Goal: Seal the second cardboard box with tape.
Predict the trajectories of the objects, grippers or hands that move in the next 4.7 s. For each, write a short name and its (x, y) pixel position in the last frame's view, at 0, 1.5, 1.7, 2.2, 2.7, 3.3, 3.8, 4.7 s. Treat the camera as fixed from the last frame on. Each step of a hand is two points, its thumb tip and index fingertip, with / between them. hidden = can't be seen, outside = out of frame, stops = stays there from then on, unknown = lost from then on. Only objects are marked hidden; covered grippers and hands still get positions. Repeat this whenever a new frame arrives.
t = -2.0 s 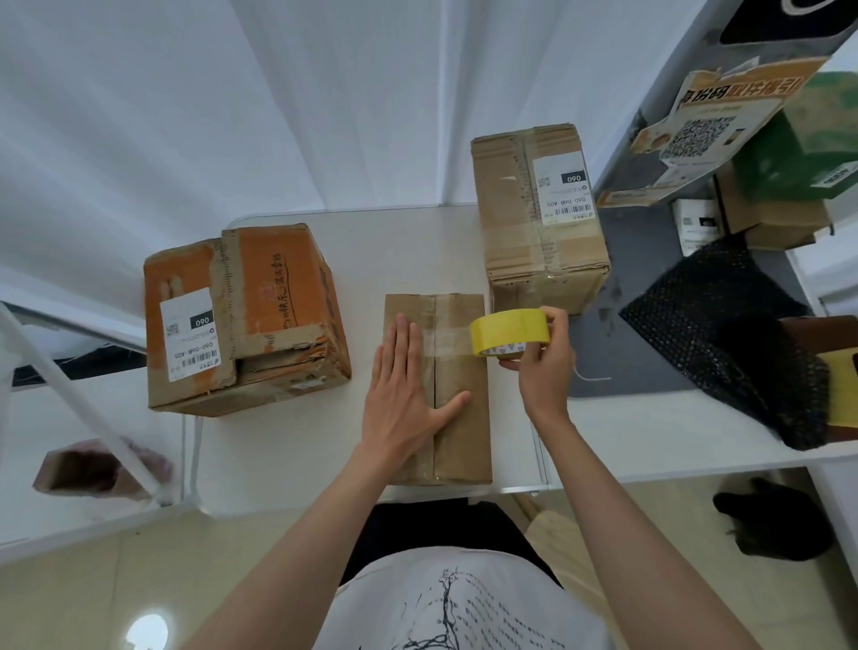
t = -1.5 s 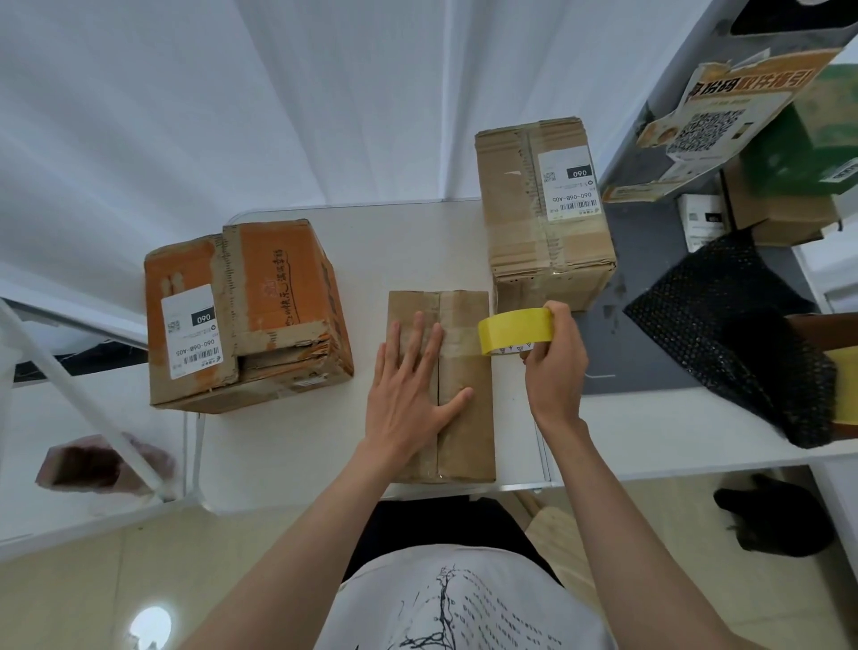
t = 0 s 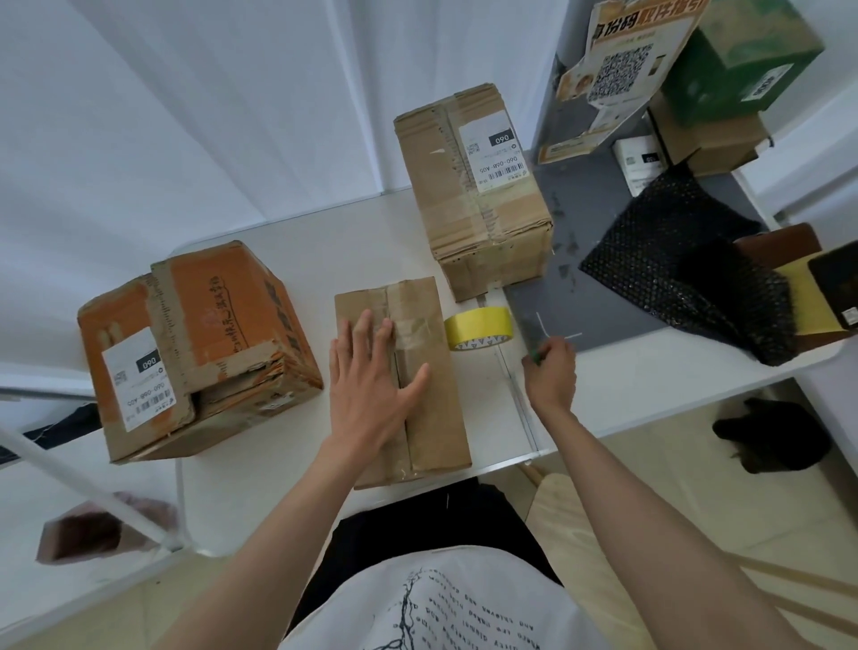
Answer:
plain brown cardboard box with handwritten number: (402, 382) (402, 382) (402, 382) (402, 382) (402, 382) (402, 382) (412, 398) (416, 404)
yellow tape roll: (479, 328) (474, 316) (471, 316) (489, 304) (478, 312) (478, 308) (495, 333) (513, 276)
small teal cutter: (538, 357) (479, 320) (474, 320) (463, 319) (471, 348) (489, 343) (493, 364) (496, 327)
left hand: (423, 363)/(388, 323) (471, 302)/(478, 309) (473, 300)/(477, 309) (462, 297)/(472, 307) (472, 300)/(473, 300) (470, 295)/(474, 293) (455, 304)/(436, 320) (487, 262)/(473, 251)
right hand: (532, 358)/(539, 355) (482, 319)/(474, 299) (465, 315)/(468, 303) (454, 316)/(459, 306) (464, 350)/(463, 335) (473, 314)/(481, 322) (488, 334)/(495, 344) (490, 278)/(493, 275)

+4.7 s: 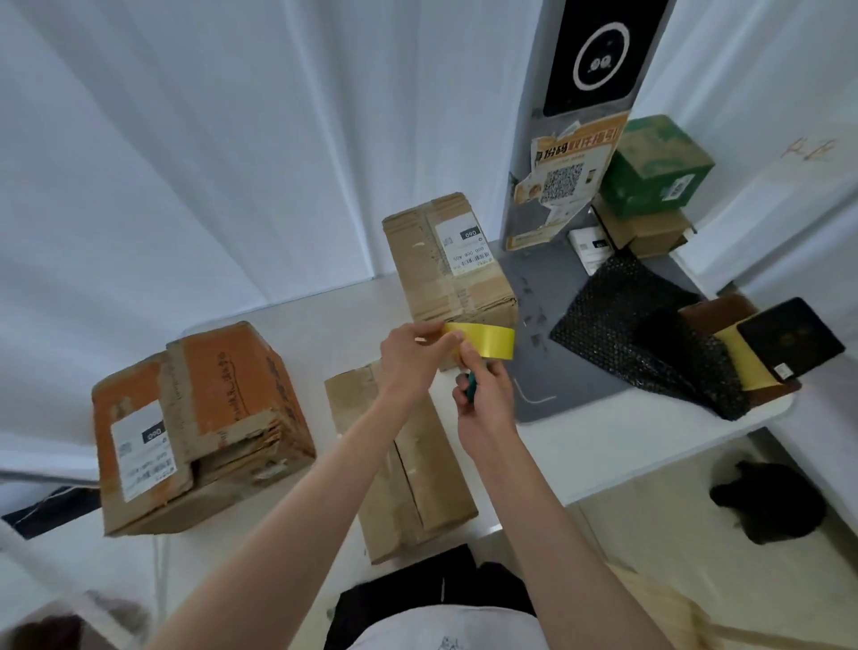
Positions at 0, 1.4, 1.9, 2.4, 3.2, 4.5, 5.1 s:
yellow tape roll: (479, 342) (413, 372) (430, 373) (423, 363) (435, 367) (491, 436) (491, 436)
small teal cutter: (469, 386) (445, 402) (460, 402) (454, 407) (463, 413) hidden (531, 457)
left hand: (458, 332)/(447, 323) (385, 341)/(395, 333) (416, 375)/(414, 359) (404, 357)/(392, 342) (423, 355)/(385, 338) (391, 412)/(370, 382) (345, 389)/(329, 369)
right hand: (461, 345)/(464, 342) (408, 396)/(413, 391) (426, 389)/(430, 385) (419, 396)/(426, 384) (431, 398)/(438, 395) (534, 442)/(548, 439) (357, 381)/(353, 349)

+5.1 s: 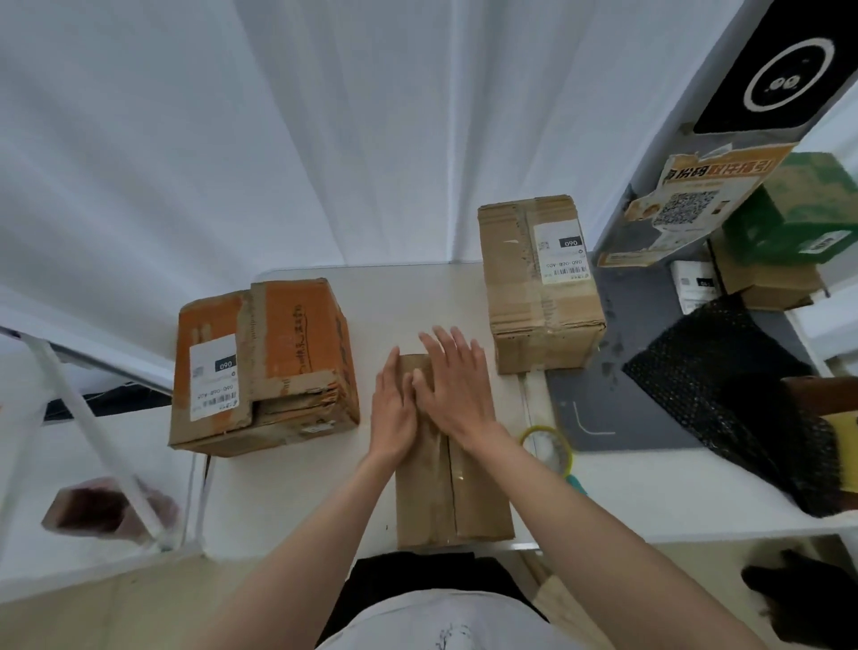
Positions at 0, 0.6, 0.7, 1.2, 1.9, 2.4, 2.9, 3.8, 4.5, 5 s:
plain brown cardboard box with handwritten number: (450, 453) (450, 453) (450, 453) (450, 453) (450, 453) (450, 453) (450, 453) (418, 465) (423, 464) (458, 453)
left hand: (409, 373)/(396, 348) (407, 373)/(399, 348) (407, 372)/(399, 347) (408, 372)/(399, 348) (425, 370)/(393, 353) (424, 372)/(394, 355) (423, 375)/(393, 359) (425, 394)/(357, 383) (416, 397)/(360, 378) (398, 392)/(424, 405)
right hand: (422, 368)/(425, 335) (417, 354)/(432, 361) (414, 350)/(432, 360) (415, 315)/(442, 347) (449, 345)/(459, 358) (446, 426)/(441, 384) (424, 483)/(436, 434) (424, 353)/(421, 364) (482, 372)/(472, 390) (513, 393)/(485, 419)

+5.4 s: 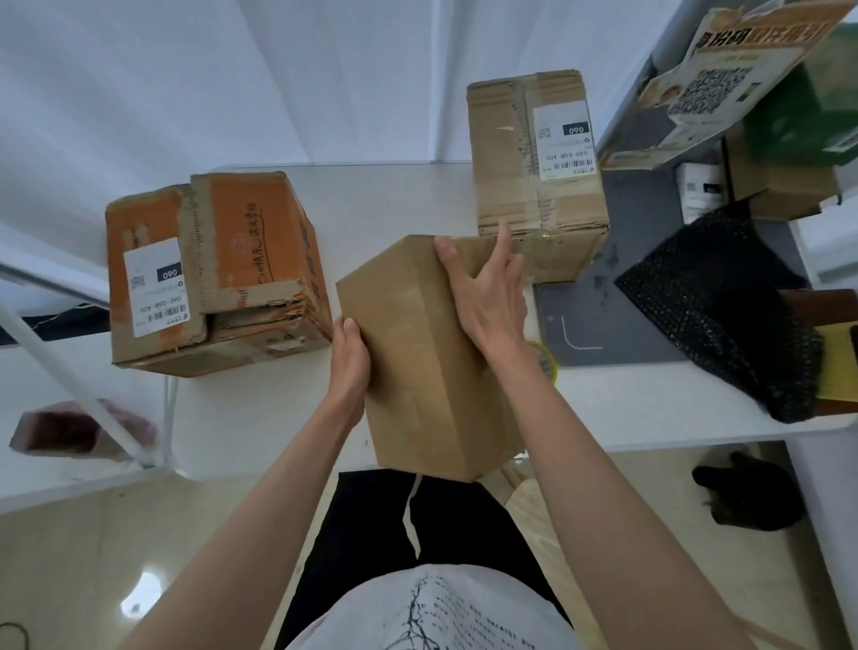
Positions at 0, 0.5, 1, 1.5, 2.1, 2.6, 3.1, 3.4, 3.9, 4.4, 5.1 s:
plain brown cardboard box with handwritten number: (432, 357) (451, 379) (410, 378) (410, 383) (446, 368) (421, 351) (421, 351) (400, 294) (407, 262) (409, 179) (410, 185)
left hand: (345, 319)/(350, 313) (355, 332)/(360, 325) (349, 276)/(344, 305) (347, 280)/(351, 305) (387, 295)/(374, 280) (349, 315)/(346, 326) (382, 313)/(367, 314) (414, 300)/(375, 257) (401, 341)/(414, 247) (413, 249)/(419, 166) (331, 224)/(307, 170)
right hand: (444, 237)/(500, 223) (468, 233)/(483, 256) (421, 271)/(427, 274) (481, 301)/(477, 311) (524, 299)/(503, 334) (438, 312)/(445, 296) (425, 331)/(467, 282) (451, 273)/(463, 291) (472, 275)/(461, 310) (433, 225)/(426, 238) (337, 232)/(354, 258)

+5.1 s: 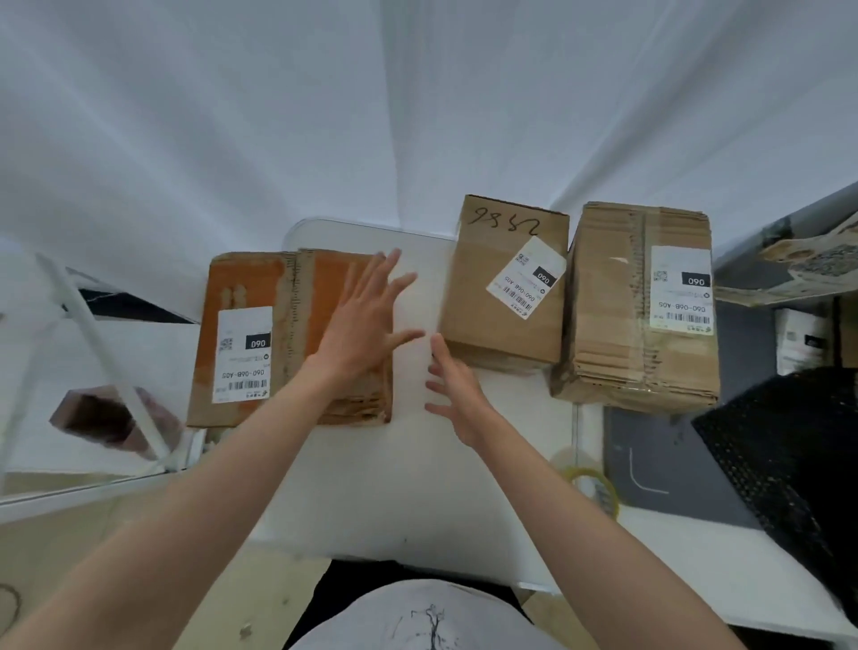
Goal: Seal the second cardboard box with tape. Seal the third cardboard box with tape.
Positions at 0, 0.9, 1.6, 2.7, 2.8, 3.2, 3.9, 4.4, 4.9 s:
yellow tape roll: (587, 495) (587, 495) (587, 495) (587, 495) (587, 495) (587, 495) (587, 495) (581, 497) (626, 466)
orange cardboard box: (295, 338) (337, 436) (423, 476) (474, 490) (474, 490) (481, 490) (477, 485) (472, 488) (471, 501)
left hand: (424, 329)/(412, 270) (293, 448)/(264, 387) (401, 506)/(308, 443) (465, 607)/(461, 505) (478, 611)/(465, 504) (506, 565)/(488, 499) (494, 612)/(496, 497) (490, 608)/(495, 493) (559, 544)/(555, 529)
right hand: (429, 338)/(432, 353) (385, 520)/(428, 421) (523, 533)/(514, 547) (565, 425)/(564, 411) (553, 433)/(559, 405) (535, 470)/(585, 408) (549, 461)/(586, 421) (580, 540)/(578, 524) (631, 520)/(630, 493)

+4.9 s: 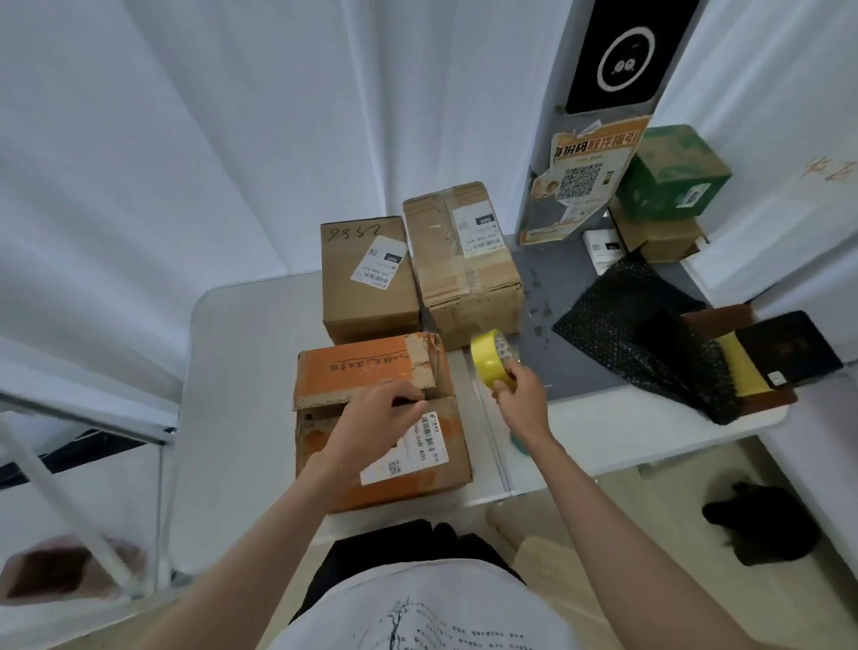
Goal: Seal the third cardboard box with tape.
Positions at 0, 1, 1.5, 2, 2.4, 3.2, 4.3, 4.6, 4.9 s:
yellow tape roll: (495, 360) (408, 334) (389, 355) (395, 348) (402, 356) (400, 391) (397, 416) (398, 421) (398, 423)
left hand: (427, 402)/(427, 398) (405, 338)/(392, 315) (338, 345)/(350, 327) (358, 338)/(354, 343) (345, 302)/(347, 310) (346, 281)/(351, 290) (372, 307)/(370, 302) (375, 335)/(378, 303) (373, 354)/(375, 310)
right hand: (500, 388)/(496, 372) (421, 341)/(457, 304) (386, 391)/(401, 359) (386, 387)/(399, 361) (381, 361)/(397, 361) (395, 375)/(378, 374) (398, 376)/(397, 378) (400, 382)/(398, 386) (400, 386)/(400, 389)

